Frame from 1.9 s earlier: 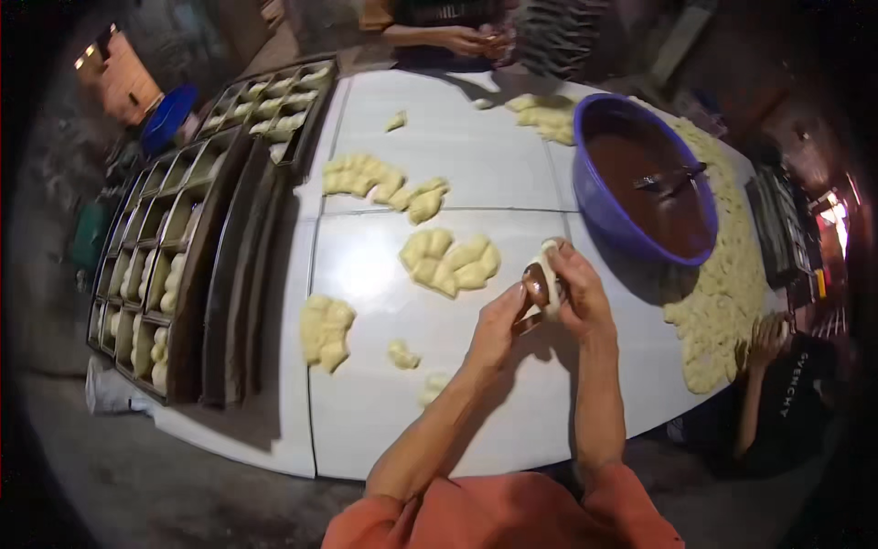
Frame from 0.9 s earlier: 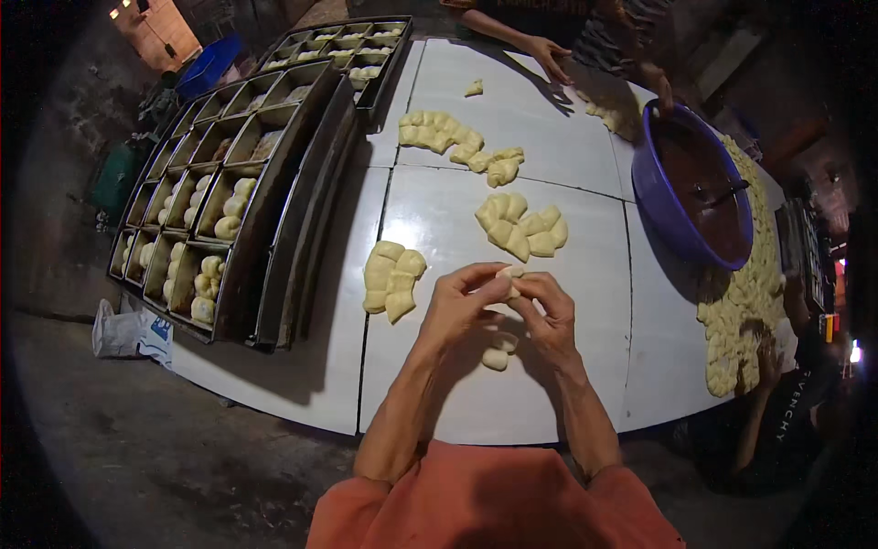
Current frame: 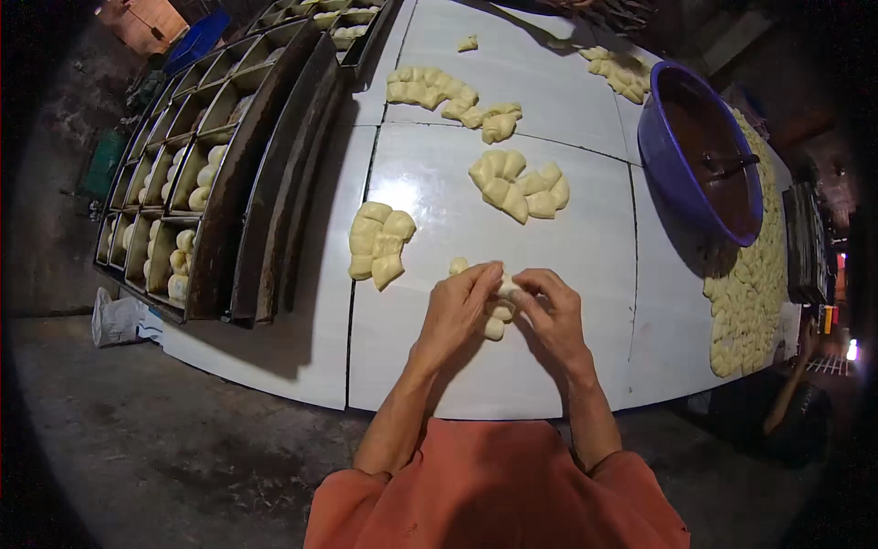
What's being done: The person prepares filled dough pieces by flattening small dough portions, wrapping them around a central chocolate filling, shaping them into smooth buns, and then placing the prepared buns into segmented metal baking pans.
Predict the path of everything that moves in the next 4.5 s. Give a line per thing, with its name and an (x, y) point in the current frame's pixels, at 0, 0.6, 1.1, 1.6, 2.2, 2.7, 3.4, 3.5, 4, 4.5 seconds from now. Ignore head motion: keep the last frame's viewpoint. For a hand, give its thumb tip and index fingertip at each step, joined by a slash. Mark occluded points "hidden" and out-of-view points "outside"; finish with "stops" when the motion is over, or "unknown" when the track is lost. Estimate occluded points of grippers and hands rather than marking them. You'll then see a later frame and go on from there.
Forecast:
chocolate-filled dough bun: (508, 287) (502, 297) (158, 235) (150, 173) hidden hidden hidden hidden hidden hidden
pair of pale dough buns: (497, 321) (500, 317) (146, 269) hidden hidden hidden hidden hidden hidden hidden
chocolate-filled dough bun: hidden hidden hidden hidden hidden (501, 236) (599, 275) (617, 280) (717, 184) (702, 181)
left hand: (496, 275)/(494, 272) (511, 314)/(488, 285) (173, 254)/(142, 230) (157, 173)/(147, 171) (87, 257)/(73, 232) (429, 297)/(410, 256) (593, 272)/(576, 223) (626, 289)/(608, 223) (589, 296)/(585, 272) (581, 301)/(573, 284)
right hand: (517, 296)/(517, 278) (515, 291)/(505, 293) (177, 243)/(168, 199) (304, 151)/(311, 136) (426, 236)/(448, 219) (488, 238)/(496, 223) (584, 279)/(587, 263) (608, 276)/(606, 263) (716, 177)/(712, 177) (693, 182)/(690, 185)

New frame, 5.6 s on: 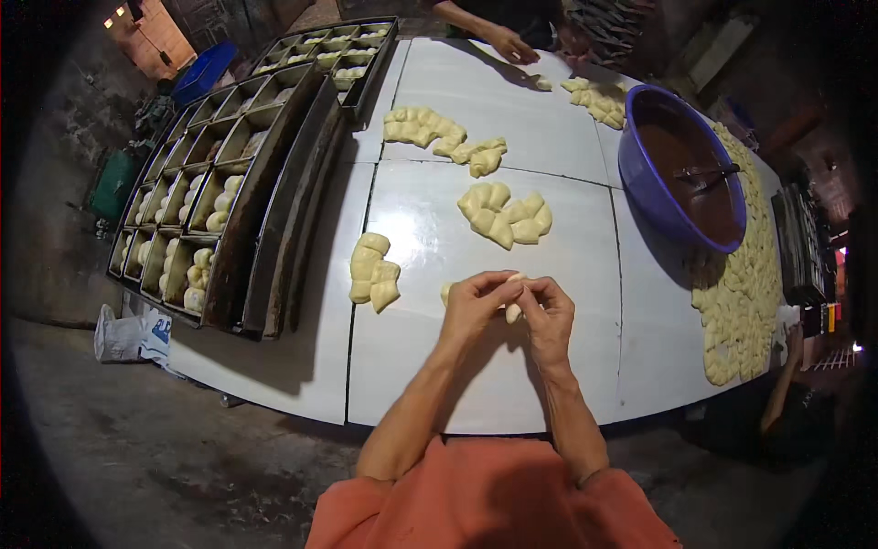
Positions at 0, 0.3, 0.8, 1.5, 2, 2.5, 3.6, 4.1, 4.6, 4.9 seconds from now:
chocolate-filled dough bun: (514, 295) (511, 295) (500, 311) (489, 338) stops
chocolate-filled dough bun: hidden hidden hidden (383, 294) (393, 286) (511, 302) (665, 198) (680, 204) (554, 264) (513, 261)
left hand: (515, 283)/(515, 278) (513, 289)/(512, 286) (504, 307)/(511, 304) (483, 348)/(479, 328) (372, 295)/(379, 271) (510, 311)/(506, 302) (557, 300)/(554, 284) (600, 291)/(595, 280) (528, 259)/(533, 260) (508, 267)/(502, 256)
right hand: (520, 289)/(517, 288) (509, 320)/(514, 290) (508, 301)/(517, 299) (501, 319)/(501, 314) (399, 303)/(404, 291) (519, 294)/(516, 292) (662, 197)/(662, 200) (686, 189)/(680, 194) (562, 269)/(566, 247) (517, 275)/(518, 265)

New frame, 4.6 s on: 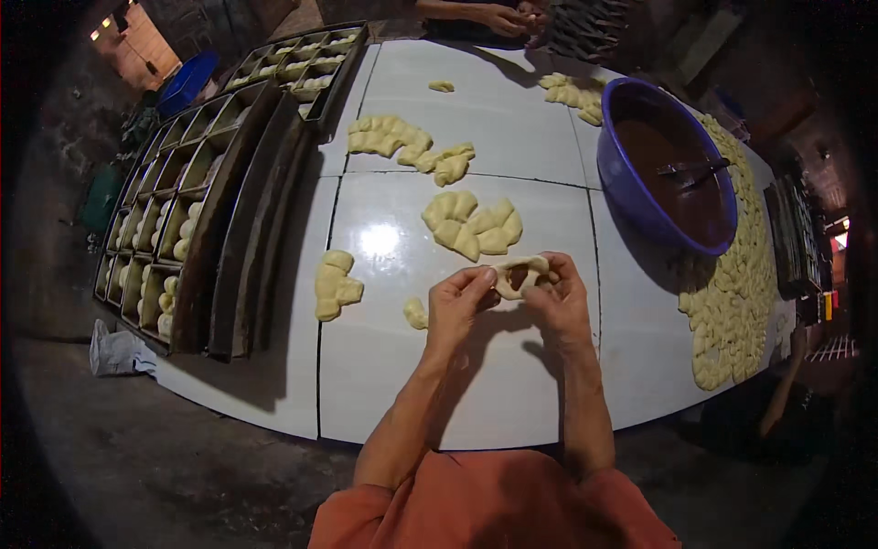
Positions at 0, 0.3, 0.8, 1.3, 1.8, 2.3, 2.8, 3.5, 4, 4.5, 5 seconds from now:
chocolate-filled dough bun: (520, 277) (477, 275) (470, 288) (471, 313) (453, 342) (457, 341) stops
chocolate-filled dough bun: hidden hidden hidden hidden (354, 289) (382, 303) (488, 297) (678, 201) (669, 195) (525, 269) (472, 285)
left hand: (492, 272)/(500, 272) (471, 282)/(467, 269) (464, 294)/(464, 281) (472, 315)/(471, 305) (352, 309)/(349, 291) (336, 295)/(335, 275) (469, 294)/(471, 288) (545, 302)/(537, 270) (545, 302)/(540, 288) (504, 265)/(514, 268) (469, 273)/(467, 268)
right hand: (528, 282)/(534, 258) (481, 290)/(482, 279) (469, 309)/(469, 288) (471, 300)/(480, 294) (445, 325)/(450, 313) (383, 301)/(390, 292) (483, 301)/(485, 290) (677, 188)/(673, 186) (661, 184)/(657, 191) (544, 264)/(539, 247) (475, 284)/(470, 279)

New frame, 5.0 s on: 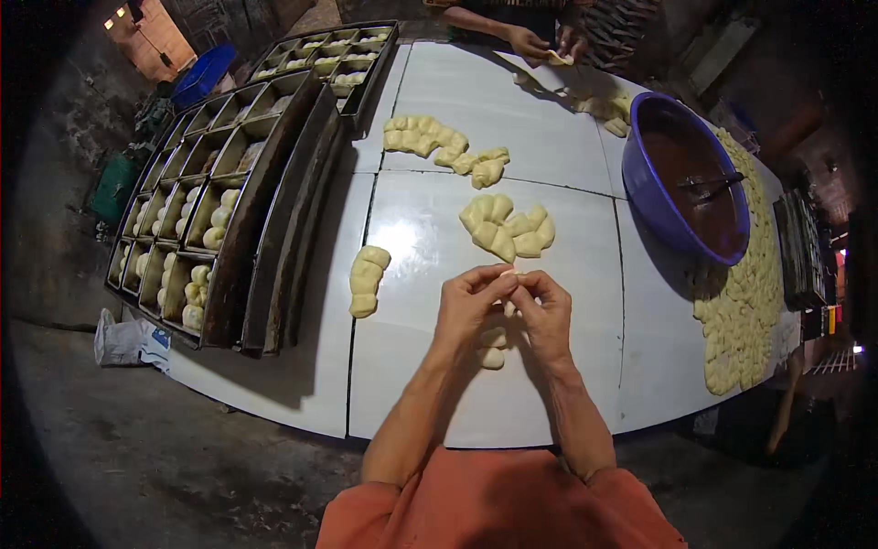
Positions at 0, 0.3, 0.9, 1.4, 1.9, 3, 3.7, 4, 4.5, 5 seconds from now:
chocolate-filled dough bun: (491, 358) (491, 358) (491, 358) (491, 358) (499, 351) hidden (250, 160) (250, 160) hidden hidden
chocolate-filled dough bun: (494, 339) (494, 339) (494, 339) (494, 339) (497, 342) (282, 141) (256, 148) (256, 148) hidden hidden
chocolate-filled dough bun: (509, 287) (502, 293) (504, 311) (492, 325) (498, 331) hidden (264, 136) (264, 136) hidden hidden
segmented strip of dough: (368, 280) (368, 280) (368, 280) (368, 280) (368, 280) (368, 280) (400, 296) (439, 353) (447, 366) (419, 371)
chocolate-filled dough bun: hidden hidden hidden hidden hidden hidden hidden hidden (513, 360) (581, 324)
left hand: (508, 275)/(504, 270) (500, 285)/(499, 279) (505, 308)/(509, 302) (469, 322)/(457, 302) (510, 350)/(486, 324) (290, 150)/(267, 147) (395, 307)/(381, 279) (432, 372)/(421, 346) (457, 371)/(458, 360) (531, 369)/(515, 324)
right hand: (513, 286)/(507, 281) (506, 308)/(501, 288) (511, 287)/(518, 297) (505, 321)/(498, 315) (508, 327)/(502, 329) (322, 119)/(332, 119) (417, 292)/(407, 283) (475, 336)/(463, 330) (498, 367)/(499, 363) (580, 327)/(586, 308)

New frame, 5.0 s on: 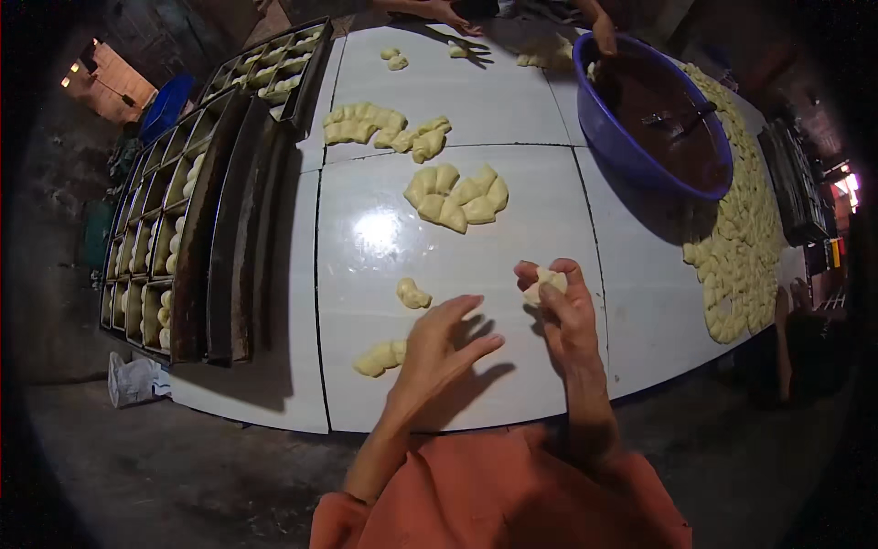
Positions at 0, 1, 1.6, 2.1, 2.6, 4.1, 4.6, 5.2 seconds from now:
chocolate-filled dough bun: (546, 285) (620, 185) (643, 143) (559, 247) (480, 272) (483, 324) stops
chocolate-filled dough bun: hidden hidden hidden hidden hidden hidden (425, 345) (483, 304)
left hand: (498, 341)/(475, 295) (592, 276)/(566, 232) (546, 286)/(539, 276) (543, 249)/(554, 247) (484, 273)/(480, 260) (401, 366)/(385, 315) (415, 363)/(411, 342) (472, 322)/(465, 304)
right hand: (545, 290)/(549, 268) (642, 180)/(636, 168) (644, 141)/(641, 148) (575, 225)/(566, 220) (486, 286)/(486, 270) (422, 357)/(429, 330) (415, 353)/(419, 343) (481, 312)/(480, 298)

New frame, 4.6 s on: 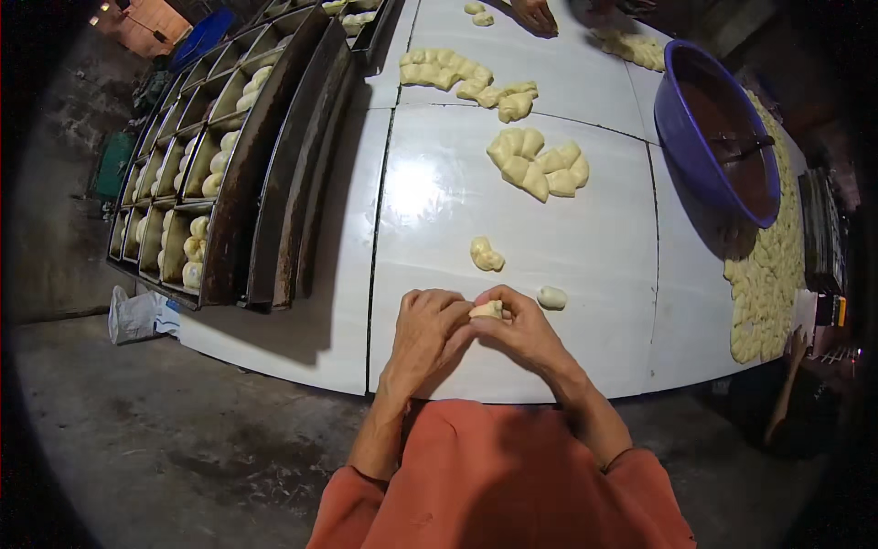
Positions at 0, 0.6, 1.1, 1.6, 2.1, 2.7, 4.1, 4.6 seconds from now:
chocolate-filled dough bun: (487, 312) (559, 278) (646, 265) (711, 160) (713, 167) (659, 209) (571, 234) (582, 260)
left hand: (473, 329)/(473, 307) (550, 294)/(541, 275) (661, 294)/(638, 211) (615, 254)/(609, 236) (628, 267)/(619, 255) (647, 219)/(650, 218) (565, 217)/(568, 215) (582, 251)/(586, 242)
right hand: (477, 319)/(480, 308) (556, 286)/(554, 271) (656, 263)/(653, 251) (706, 151)/(706, 156) (709, 165)/(707, 165) (672, 187)/(667, 183) (576, 253)/(577, 234) (584, 237)/(600, 236)

